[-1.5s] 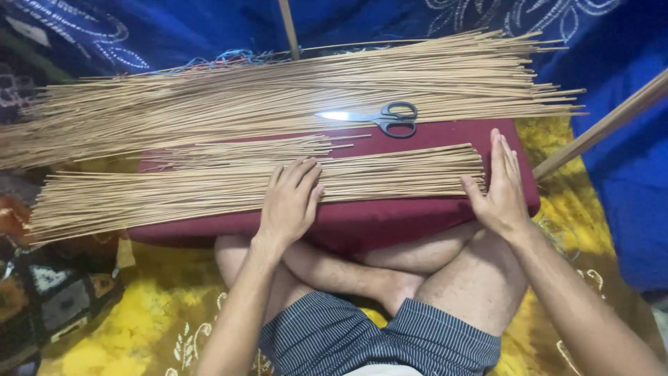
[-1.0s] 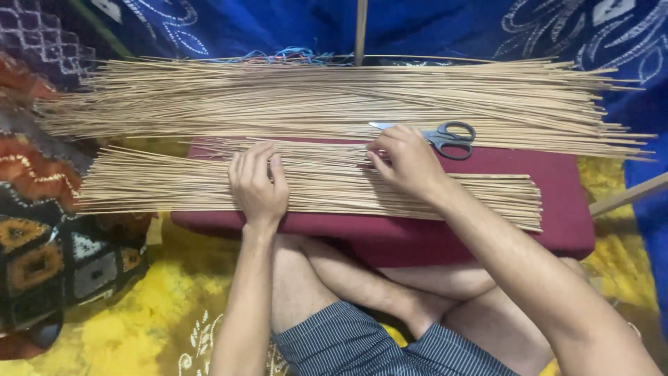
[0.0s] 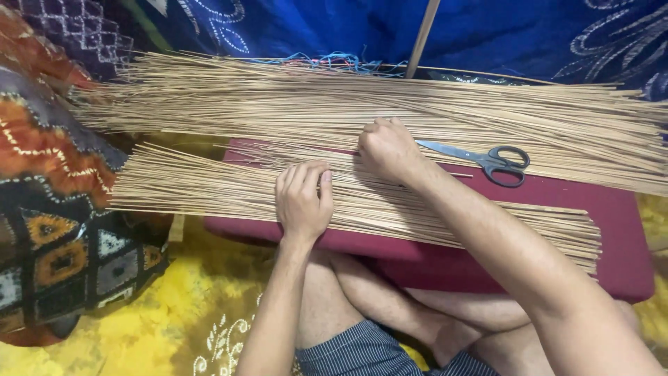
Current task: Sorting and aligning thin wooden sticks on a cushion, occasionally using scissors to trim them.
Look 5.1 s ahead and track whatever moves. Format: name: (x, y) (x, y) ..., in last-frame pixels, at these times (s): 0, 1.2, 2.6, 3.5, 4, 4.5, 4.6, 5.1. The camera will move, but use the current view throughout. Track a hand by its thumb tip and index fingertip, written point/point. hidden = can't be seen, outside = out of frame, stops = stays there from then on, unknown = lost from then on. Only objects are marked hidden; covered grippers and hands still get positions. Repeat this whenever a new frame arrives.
small pile of short stick offcuts: (332, 163) (344, 164) (344, 165) (346, 168) (334, 164) stops
left hand: (328, 171)/(330, 168) (336, 177)/(334, 183) (368, 179)/(374, 163) (368, 182)/(372, 171) (428, 243)/(433, 197) (428, 236)/(432, 197) (427, 235)/(434, 195) (472, 250)/(481, 213)
right hand: (364, 154)/(369, 150) (428, 245)/(447, 190) (430, 251)/(441, 201) (429, 251)/(441, 201) (428, 251)/(442, 202) (468, 258)/(486, 197) (484, 253)/(506, 197) (494, 258)/(519, 202)

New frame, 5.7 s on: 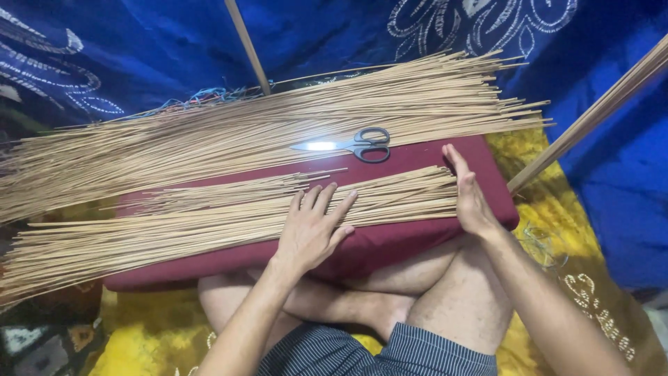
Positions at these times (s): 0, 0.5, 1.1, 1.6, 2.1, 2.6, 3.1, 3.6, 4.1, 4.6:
bundle of trimmed wooden sticks: (238, 221) (238, 224) (235, 225) (231, 227) (224, 232) (223, 232) (221, 235) (235, 226) stops
left hand: (353, 226)/(354, 193) (353, 228)/(354, 192) (352, 228)/(353, 192) (351, 230)/(352, 192) (352, 230)/(346, 189) (352, 232)/(345, 194) (353, 237)/(343, 193) (316, 168)/(306, 143) (308, 175)/(300, 154) (322, 185)/(320, 162)
right hand: (476, 172)/(449, 147) (461, 193)/(456, 188) (480, 169)/(472, 146) (401, 218)/(422, 162) (380, 236)/(398, 178) (409, 217)/(423, 170) (375, 164)/(376, 146) (343, 122)/(343, 119) (346, 117)/(346, 118) (349, 178)/(343, 176)

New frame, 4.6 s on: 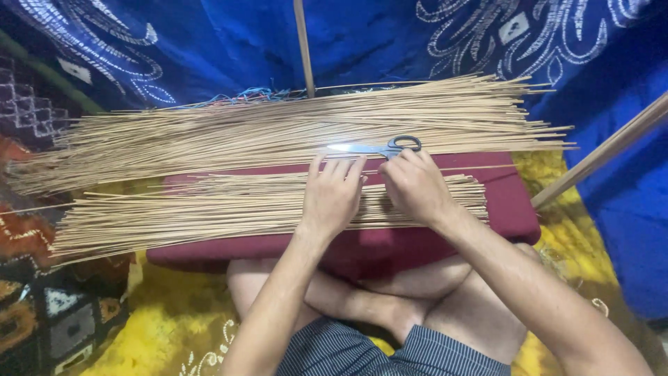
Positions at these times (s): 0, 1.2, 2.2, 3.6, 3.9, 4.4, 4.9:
thin wooden stick: (282, 178) (282, 191) hidden hidden hidden hidden hidden
thin wooden stick: hidden hidden hidden hidden hidden (309, 229) (358, 223)
left hand: (363, 178)/(365, 156) (372, 191)/(383, 187) (376, 215)/(378, 207) (370, 205)/(394, 203) (377, 209)/(378, 222) (394, 221)/(397, 226) (366, 218)/(367, 217)
right hand: (388, 175)/(383, 172) (483, 189)/(475, 183) (478, 214)/(478, 208) (494, 190)/(506, 176) (502, 193)/(512, 180) (428, 227)/(424, 223) (438, 231)/(440, 227)

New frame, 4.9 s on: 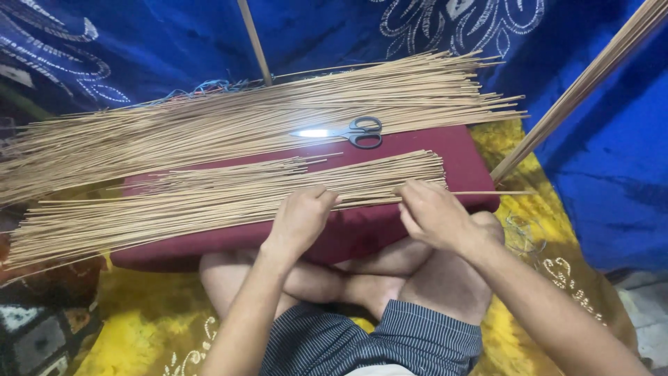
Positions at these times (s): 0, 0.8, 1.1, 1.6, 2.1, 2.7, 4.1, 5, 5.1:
black-handled scissors: (344, 133) (344, 133) (344, 133) (344, 133) (344, 133) (344, 133) (310, 154) (311, 160) (312, 161)
thin wooden stick: (324, 207) (398, 209) (437, 208) (434, 220) (415, 209) (351, 210) (359, 226) (356, 236) (356, 236)
left hand: (331, 201)/(332, 201) (346, 203)/(346, 207) (307, 200)/(310, 198) (331, 204)/(330, 205) (278, 180)/(276, 166) (280, 170)/(286, 157) (294, 181)/(302, 171) (306, 186)/(313, 174) (307, 186)/(315, 175)
right hand: (401, 208)/(403, 203) (375, 216)/(368, 208) (400, 212)/(397, 207) (371, 215)/(366, 213) (394, 205)/(387, 207) (381, 221)/(372, 228) (326, 172)/(354, 149) (327, 177)/(341, 153) (328, 177)/(343, 153)

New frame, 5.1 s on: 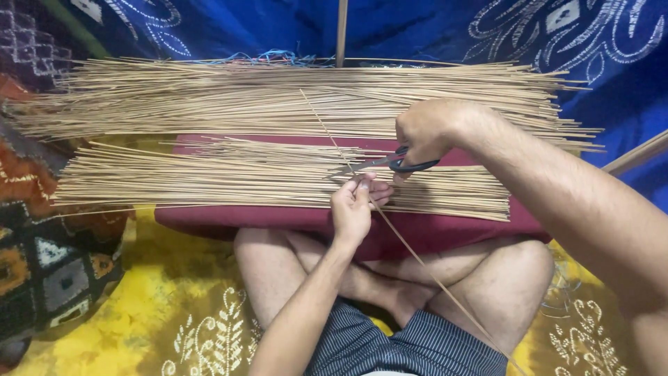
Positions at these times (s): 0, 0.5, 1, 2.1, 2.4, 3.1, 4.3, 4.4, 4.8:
black-handled scissors: (387, 161) (391, 158) (416, 128) stops
thin wooden stick: (407, 245) (431, 277) (427, 274) (566, 222) (554, 219) (470, 189) (344, 172) (343, 172) hidden
left hand: (364, 183)/(374, 172) (372, 184)/(384, 175) (359, 182)/(371, 173) (232, 150)/(236, 136) (354, 172)/(352, 152) (346, 189)/(344, 188) (393, 186)/(400, 186) (399, 185)/(408, 184) (403, 182)/(414, 178)
right hand: (401, 182)/(419, 158) (403, 180)/(421, 157) (435, 149)/(440, 136) (411, 192)/(410, 200) (403, 191)/(396, 194) (445, 194)/(434, 190) (513, 186)/(503, 175) (518, 187)/(517, 167) (521, 188)/(520, 177)

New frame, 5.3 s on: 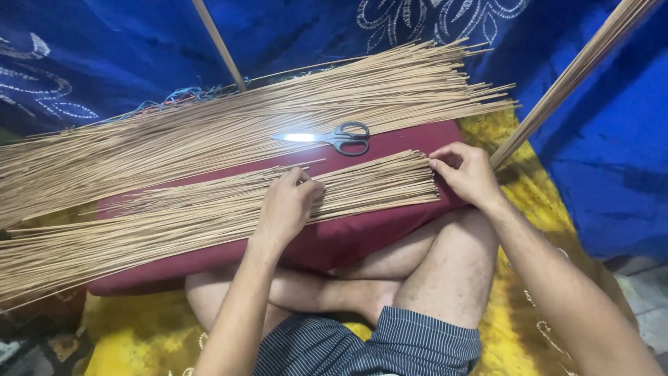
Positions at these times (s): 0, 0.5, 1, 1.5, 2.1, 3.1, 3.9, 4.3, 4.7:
thin wooden stick: hidden hidden hidden hidden hidden (278, 175) (244, 194) (212, 201) (213, 201)
left hand: (316, 192)/(320, 192) (317, 196)/(320, 186) (311, 203)/(313, 184) (249, 170)/(249, 158) (229, 117)/(225, 114) (204, 205)/(217, 194) (255, 205)/(258, 195) (288, 191)/(294, 191) (284, 188)/(287, 187)
right hand: (434, 167)/(431, 159) (435, 166)/(436, 146) (407, 182)/(428, 141) (319, 153)/(316, 139) (284, 127)/(283, 117) (345, 161)/(336, 154) (378, 176)/(375, 169) (416, 171)/(411, 164) (421, 162)/(421, 156)

